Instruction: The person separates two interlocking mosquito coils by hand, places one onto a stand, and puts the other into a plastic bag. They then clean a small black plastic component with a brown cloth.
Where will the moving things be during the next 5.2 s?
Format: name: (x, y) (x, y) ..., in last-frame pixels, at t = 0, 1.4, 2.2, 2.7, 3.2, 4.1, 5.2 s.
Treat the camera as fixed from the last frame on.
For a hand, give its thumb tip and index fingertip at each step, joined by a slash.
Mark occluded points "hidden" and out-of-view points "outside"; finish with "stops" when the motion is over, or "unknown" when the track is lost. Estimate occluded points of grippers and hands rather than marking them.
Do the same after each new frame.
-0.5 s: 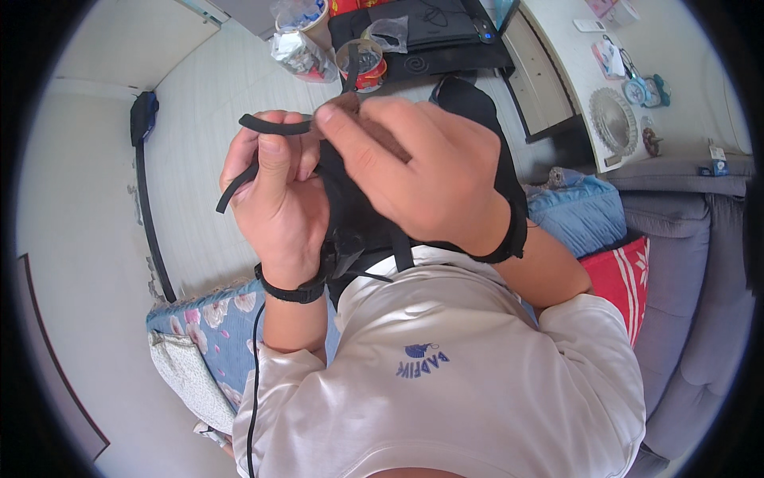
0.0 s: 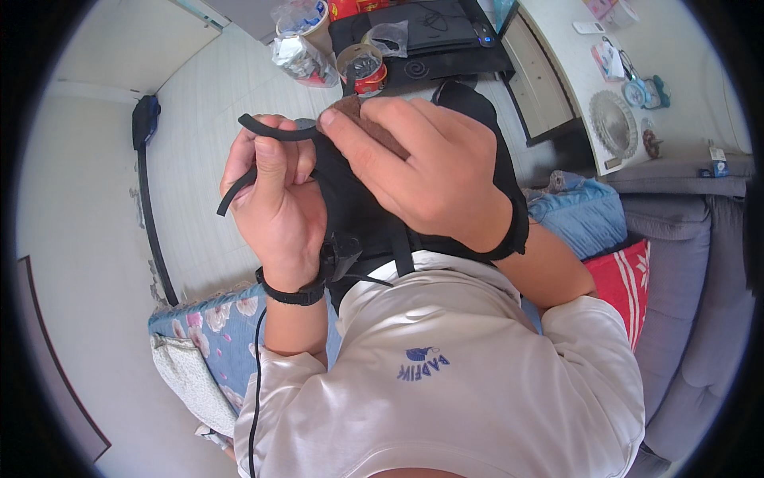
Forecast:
brown cloth: (368, 127) (375, 174) (362, 206) (380, 209) (428, 160) (418, 160) (433, 127)
curved black strip: (308, 131) (326, 115) (301, 120) (287, 118) (310, 123) stops
curved black strip: (245, 180) (264, 147) (242, 163) (229, 166) (248, 160) (253, 161) (256, 161)
left hand: (257, 137)/(278, 118) (303, 114)/(315, 94) (273, 116)/(271, 102) (243, 120)/(238, 98) (277, 118)/(280, 95) (291, 119)/(296, 99) (291, 124)/(295, 103)
right hand: (371, 141)/(350, 112) (350, 151)/(351, 125) (334, 177)/(329, 174) (351, 182)/(353, 180) (372, 104)/(364, 102) (354, 111)/(352, 112) (400, 77)/(399, 88)

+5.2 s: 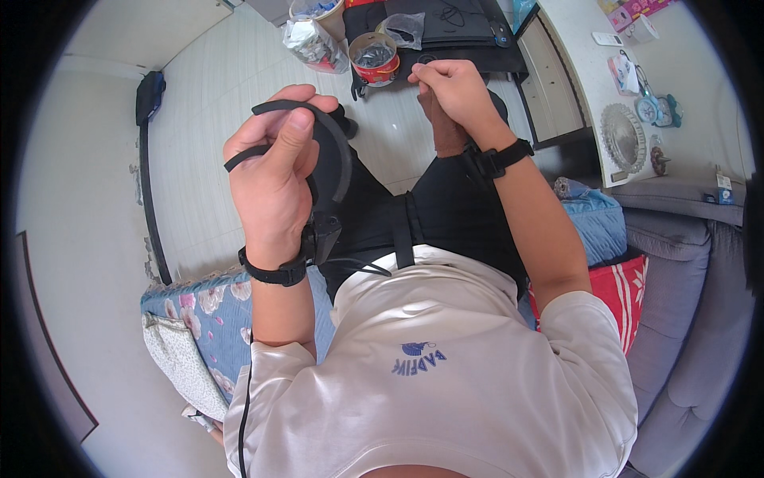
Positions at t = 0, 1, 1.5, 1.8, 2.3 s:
brown cloth: (443, 124) (444, 126) (370, 128) (366, 140) (393, 116)
curved black strip: (325, 118) (333, 117) (328, 104) (334, 109) (389, 64)
curved black strip: (261, 149) (267, 148) (269, 148) (278, 150) (298, 169)
left hand: (301, 113)/(305, 91) (311, 111)/(319, 94) (314, 106)/(315, 86) (326, 111)/(332, 98) (338, 126)/(347, 117)
right hand: (414, 71)/(412, 81) (417, 77)/(412, 74) (377, 93)/(376, 59) (347, 166)/(343, 107) (381, 100)/(394, 67)

